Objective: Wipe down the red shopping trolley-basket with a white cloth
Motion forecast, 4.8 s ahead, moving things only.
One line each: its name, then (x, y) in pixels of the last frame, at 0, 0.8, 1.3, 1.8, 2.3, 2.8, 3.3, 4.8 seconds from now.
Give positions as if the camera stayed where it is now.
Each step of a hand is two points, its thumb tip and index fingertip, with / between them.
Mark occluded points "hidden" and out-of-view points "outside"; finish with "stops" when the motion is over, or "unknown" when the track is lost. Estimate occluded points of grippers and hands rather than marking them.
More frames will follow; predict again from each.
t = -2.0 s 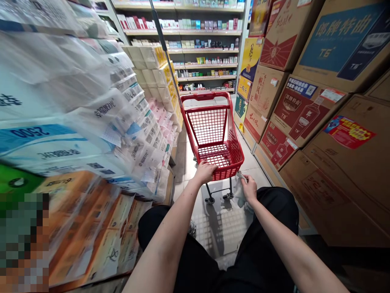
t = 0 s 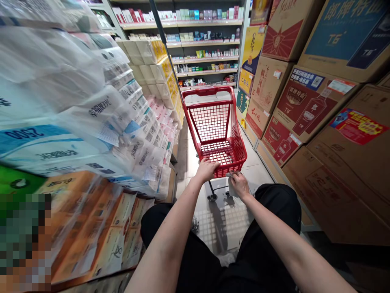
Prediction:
white cloth: (232, 182) (239, 187) (236, 184) (230, 184) (227, 178) (234, 185) (229, 184) (240, 171)
right hand: (232, 178)/(229, 174) (240, 180)/(238, 176) (236, 176)/(234, 172) (231, 176)/(230, 174) (231, 169)/(233, 171) (237, 177)/(238, 178) (229, 176)/(228, 171) (247, 169)/(247, 160)

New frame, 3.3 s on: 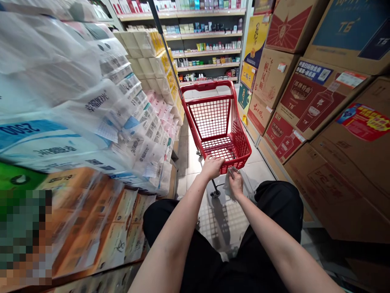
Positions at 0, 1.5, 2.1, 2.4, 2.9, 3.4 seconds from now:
white cloth: (230, 181) (242, 168) (239, 155) (245, 151) (244, 151) (252, 142)
left hand: (221, 170)/(225, 164) (221, 169)/(224, 164) (220, 166)/(222, 164) (220, 167)/(223, 163) (224, 163)/(227, 163) (231, 169)/(236, 167)
right hand: (230, 173)/(229, 168) (249, 166)/(249, 157) (238, 160)/(233, 152) (252, 153)/(246, 147) (246, 159)/(251, 147) (257, 149)/(258, 141)

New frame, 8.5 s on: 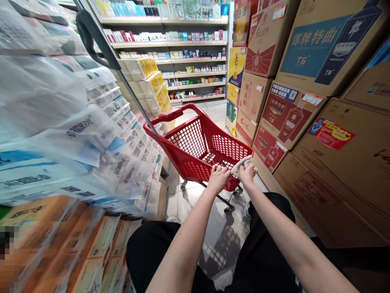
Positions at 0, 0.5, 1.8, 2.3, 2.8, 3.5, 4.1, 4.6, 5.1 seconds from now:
white cloth: (240, 166) (248, 150) (248, 154) (246, 164) (245, 172) (244, 163) (210, 167) (245, 166) (212, 165)
left hand: (230, 177)/(229, 175) (233, 176)/(232, 175) (206, 158)/(204, 158) (212, 160)/(210, 162) (213, 159)/(213, 161) (200, 159)/(196, 161) (197, 162)/(193, 163) (199, 162)/(195, 163) (201, 162)/(196, 162)
right hand: (242, 166)/(245, 162) (248, 153)/(249, 149) (251, 157)/(250, 155) (251, 164)/(247, 164) (255, 166)/(250, 166) (248, 160)/(249, 156) (217, 164)/(214, 161) (251, 163)/(248, 161) (219, 162)/(217, 159)

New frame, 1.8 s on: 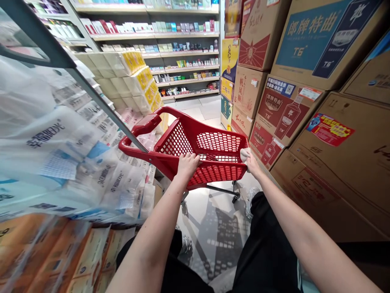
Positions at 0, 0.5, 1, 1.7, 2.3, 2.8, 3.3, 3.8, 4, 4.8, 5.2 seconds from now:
white cloth: (244, 155) (243, 166) (243, 174) (241, 164) (205, 171) (242, 167) (207, 169) (246, 163) (248, 164) (236, 175) (237, 175)
left hand: (201, 161)/(198, 161) (207, 163)/(205, 165) (208, 163)/(208, 165) (194, 164)/(189, 165) (191, 167)/(186, 168) (193, 167)/(188, 168) (195, 167)/(190, 167) (198, 167)/(191, 167) (197, 167)/(191, 168) (198, 167)/(193, 168) (199, 168)/(195, 169)
right hand: (248, 158)/(246, 155) (248, 166)/(244, 166) (253, 168)/(248, 168) (245, 161)/(245, 157) (213, 167)/(209, 164) (249, 164)/(245, 162) (215, 165)/(213, 162) (253, 162)/(248, 154) (254, 165)/(252, 154) (241, 170)/(241, 168) (240, 171)/(240, 167)

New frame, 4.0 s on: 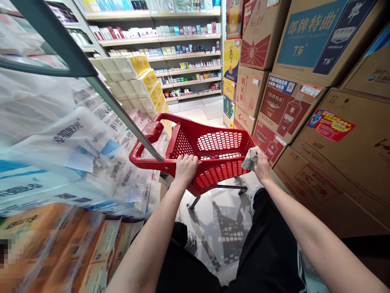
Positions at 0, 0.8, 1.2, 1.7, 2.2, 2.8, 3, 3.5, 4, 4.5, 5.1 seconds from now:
white cloth: (250, 160) (239, 170) (239, 171) (239, 172) (243, 170) (236, 172) (233, 176) (233, 173) (232, 178) (231, 179) (231, 173)
left hand: (201, 162)/(196, 163) (202, 162)/(198, 163) (203, 163)/(199, 164) (204, 163)/(200, 163) (205, 162)/(201, 163) (205, 163)/(203, 159) stops
right hand: (256, 160)/(254, 150) (243, 165)/(243, 164) (242, 167)/(242, 163) (242, 170)/(240, 168) (246, 169)/(244, 166) (239, 171)/(236, 168) (236, 175)/(233, 171) (235, 172)/(232, 170) (233, 178)/(231, 171) (234, 178)/(232, 172) (235, 175)/(233, 171)

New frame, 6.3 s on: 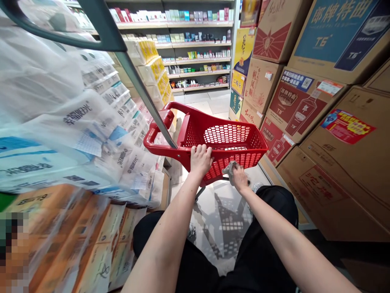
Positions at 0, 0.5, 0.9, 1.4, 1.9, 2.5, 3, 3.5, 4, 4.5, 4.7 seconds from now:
white cloth: (230, 171) (246, 165) (244, 157) (243, 150) (251, 149) (235, 151) (247, 148) (224, 157) (250, 156) (219, 152) (237, 148)
left hand: (214, 158)/(212, 152) (214, 158)/(213, 151) (211, 158)/(211, 152) (209, 158)/(210, 152) (209, 154)/(210, 153) (205, 157)/(204, 153) (198, 153)/(198, 153) (201, 152)/(199, 153) (207, 151)/(205, 151) (208, 151)/(209, 151) (205, 152)/(207, 149)
right hand: (235, 173)/(232, 166) (253, 160)/(254, 156) (245, 156)/(243, 152) (247, 154)/(243, 148) (251, 153)/(247, 149) (239, 154)/(236, 150) (251, 155)/(249, 145) (228, 163)/(221, 157) (252, 153)/(250, 150) (222, 152)/(218, 145) (241, 150)/(236, 144)

